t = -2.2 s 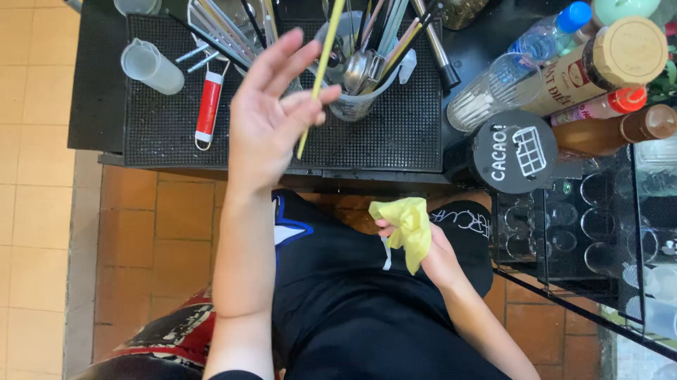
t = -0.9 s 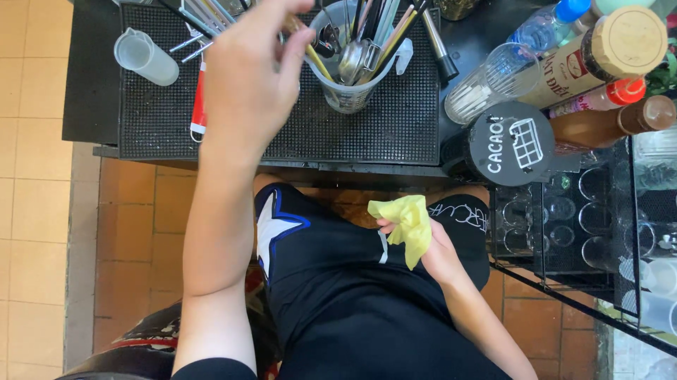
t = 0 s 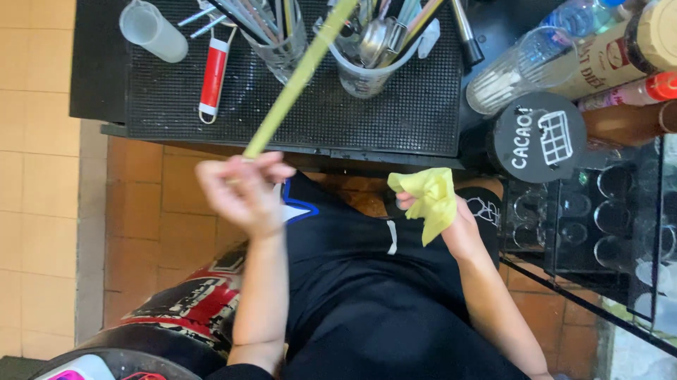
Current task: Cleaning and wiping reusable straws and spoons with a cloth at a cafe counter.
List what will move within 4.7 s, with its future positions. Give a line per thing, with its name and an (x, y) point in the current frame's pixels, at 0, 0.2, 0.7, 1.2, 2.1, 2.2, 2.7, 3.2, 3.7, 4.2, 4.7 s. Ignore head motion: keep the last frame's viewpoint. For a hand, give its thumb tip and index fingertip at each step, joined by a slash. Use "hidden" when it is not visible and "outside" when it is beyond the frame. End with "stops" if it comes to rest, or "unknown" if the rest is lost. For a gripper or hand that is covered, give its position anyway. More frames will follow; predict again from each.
yellow cloth: (429, 199) (414, 199) (385, 170) (595, 70) (370, 178) (375, 179) (389, 202) (387, 209) (405, 197) (407, 178) (404, 204)
yellow straw: (299, 79) (337, 73) (416, 126) (475, 154) (354, 154) (349, 149) (158, 12) outside stops
left hand: (237, 162)/(236, 166) (306, 154)/(298, 157) (383, 212)/(384, 205) (394, 240)/(398, 236) (344, 130)/(351, 122) (327, 109)/(339, 102) outside/(40, 17) outside (402, 113)/(411, 100) (458, 121)/(476, 98) outside
right hand: (433, 193)/(409, 188) (416, 194)/(395, 183) (384, 173)/(366, 163) (623, 54)/(584, 58) (368, 189)/(348, 173) (368, 186)/(348, 173) (389, 208)/(365, 194) (391, 220)/(363, 203) (406, 204)/(381, 189) (406, 200)/(383, 189) (403, 209)/(380, 196)

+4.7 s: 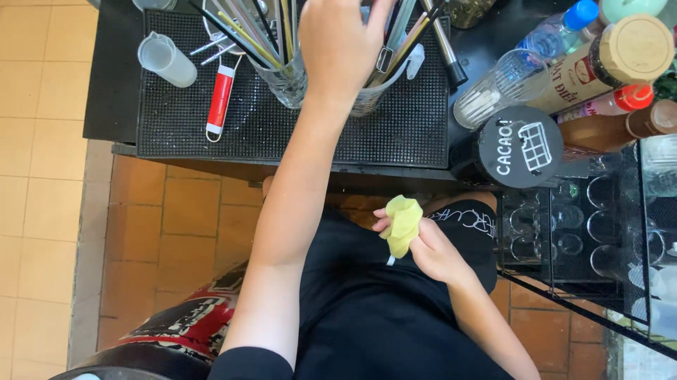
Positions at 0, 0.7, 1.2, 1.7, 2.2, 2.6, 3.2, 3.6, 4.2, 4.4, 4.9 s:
yellow cloth: (402, 224) (403, 225) (396, 231) (390, 236) (390, 238) (394, 235) (402, 224) (408, 226) (415, 196) (399, 202) (391, 195)
black straw: hidden (293, 32) (353, 40) (356, 85) (344, 19) (334, 32) (341, 29) (313, 77) (331, 105) (333, 98) (346, 114)
left hand: outside (272, 50)/(318, 6) (344, 81)/(343, 34) (346, 142)/(343, 63) (354, 38)/(358, 19) (353, 53)/(350, 39) (344, 46)/(340, 39) (283, 55)/(294, 54) (311, 166)/(310, 146) (321, 180)/(326, 164) (342, 191)/(350, 179)
right hand: (401, 228)/(379, 216) (401, 231)/(380, 220) (397, 236)/(377, 225) (391, 244)/(371, 231) (389, 245)/(372, 233) (395, 242)/(376, 229) (397, 235)/(383, 209) (420, 223)/(406, 196) (413, 205)/(408, 178) (416, 200)/(400, 180) (409, 190)/(384, 178)

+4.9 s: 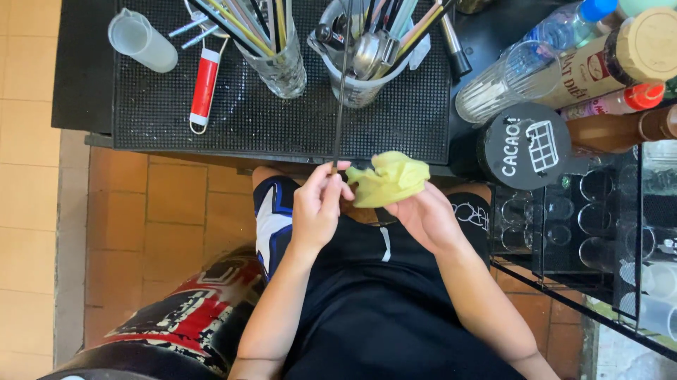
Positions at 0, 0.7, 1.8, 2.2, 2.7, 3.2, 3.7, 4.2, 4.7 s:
yellow cloth: (389, 179) (396, 166) (485, 126) (394, 179) (514, 121) (432, 170) (552, 154) (433, 199) (560, 154)
black straw: (342, 90) (391, 174) (437, 166) (413, 155) (460, 158) (446, 157) (494, 179) (471, 174) (488, 178)
left hand: (337, 175)/(345, 162) (374, 221)/(375, 211) (364, 229)/(364, 227) (367, 206)/(366, 200) (378, 226)/(376, 214) (375, 213)/(378, 209) (394, 225)/(396, 226) (390, 216)/(400, 224) (384, 221)/(387, 222)
right hand: (409, 175)/(383, 161) (394, 163)/(374, 173) (501, 113)/(482, 108) (390, 181)/(367, 172) (534, 106)/(511, 100) (423, 175)/(405, 172) (587, 144)/(571, 143) (420, 200)/(406, 194) (576, 141)/(567, 139)

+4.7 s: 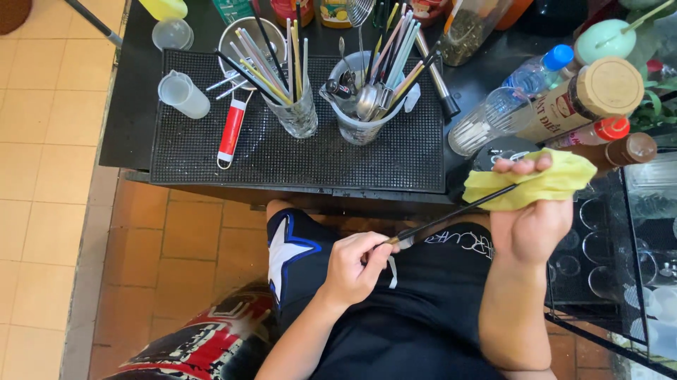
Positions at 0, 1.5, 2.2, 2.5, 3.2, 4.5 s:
yellow cloth: (534, 182) (473, 210) (376, 241) (392, 248) (400, 229) (401, 235)
black straw: (476, 204) (517, 196) (347, 197) (261, 150) (256, 89) hidden
left hand: (389, 245)/(392, 246) (401, 231)/(408, 224) (327, 167)/(337, 159) (206, 116)/(224, 117) (273, 65)/(266, 67) (404, 81)/(402, 75)
right hand: (546, 170)/(538, 169) (477, 215)/(465, 212) (371, 250)/(355, 254) (385, 254)/(370, 260) (399, 229)/(382, 208) (403, 238)/(390, 225)

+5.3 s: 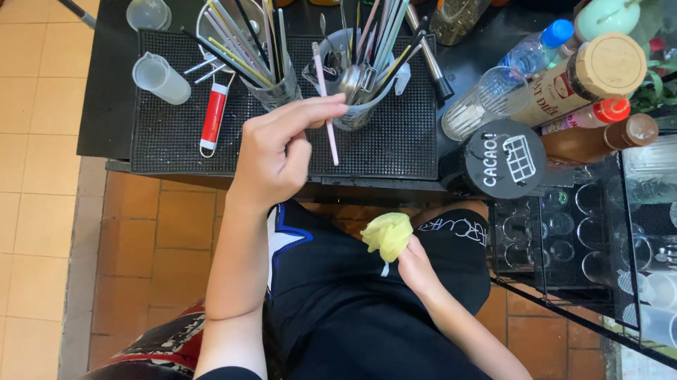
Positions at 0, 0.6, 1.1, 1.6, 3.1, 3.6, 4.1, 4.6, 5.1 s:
yellow cloth: (387, 234) (389, 235) (385, 239) (388, 238) (386, 226) (386, 204) (374, 188) (405, 164) (455, 132)
pink straw: (325, 102) (311, 80) (316, 55) (303, 39) (301, 112) (332, 115) (341, 126) (422, 136) (434, 168)
left hand: (299, 132)/(335, 105) (326, 112)/(318, 90) (325, 66)/(294, 11) (323, 54)/(311, 23) (320, 211)/(321, 202) (336, 202)/(332, 192) (342, 215)/(344, 202) (381, 238)/(381, 230) (384, 254)/(386, 239)
right hand: (392, 237)/(380, 228) (386, 241)/(375, 234) (384, 246)/(374, 235) (386, 244)/(376, 238) (391, 227)/(384, 204) (391, 203)/(380, 181) (383, 186)/(368, 164) (411, 142)/(396, 151) (474, 105)/(451, 105)

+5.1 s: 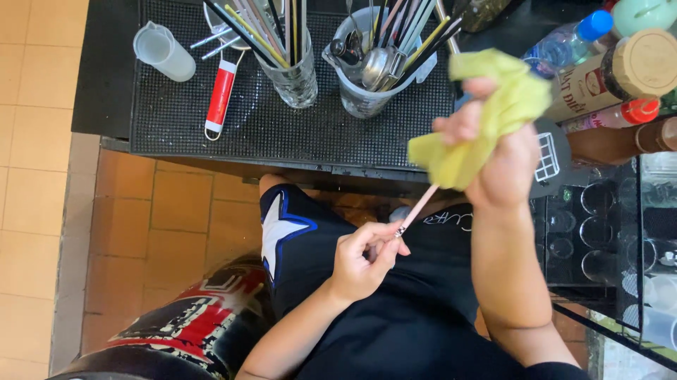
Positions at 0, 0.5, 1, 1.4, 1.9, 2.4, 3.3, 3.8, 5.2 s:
yellow cloth: (489, 118) (410, 180) (512, 139) (464, 169) (425, 195) (554, 145) (538, 158) (449, 186) (479, 185)
pink straw: (460, 156) (464, 124) (472, 165) (486, 159) (512, 155) (477, 170) (470, 176) (478, 181) (496, 164)
left hand: (398, 243)/(402, 227) (375, 214)/(370, 205) (365, 219)/(375, 207) (379, 219)/(380, 210) (383, 213)/(392, 208) (353, 208)/(349, 201) (355, 204)/(353, 193) (348, 199)/(355, 207) (346, 201)/(353, 188)
right hand: (512, 90)/(488, 89) (392, 191)/(372, 175) (534, 133)/(506, 137) (469, 163)/(454, 168) (412, 205)/(397, 199) (567, 148)/(542, 149) (552, 167)/(526, 158) (437, 189)/(429, 179) (506, 192)/(474, 140)

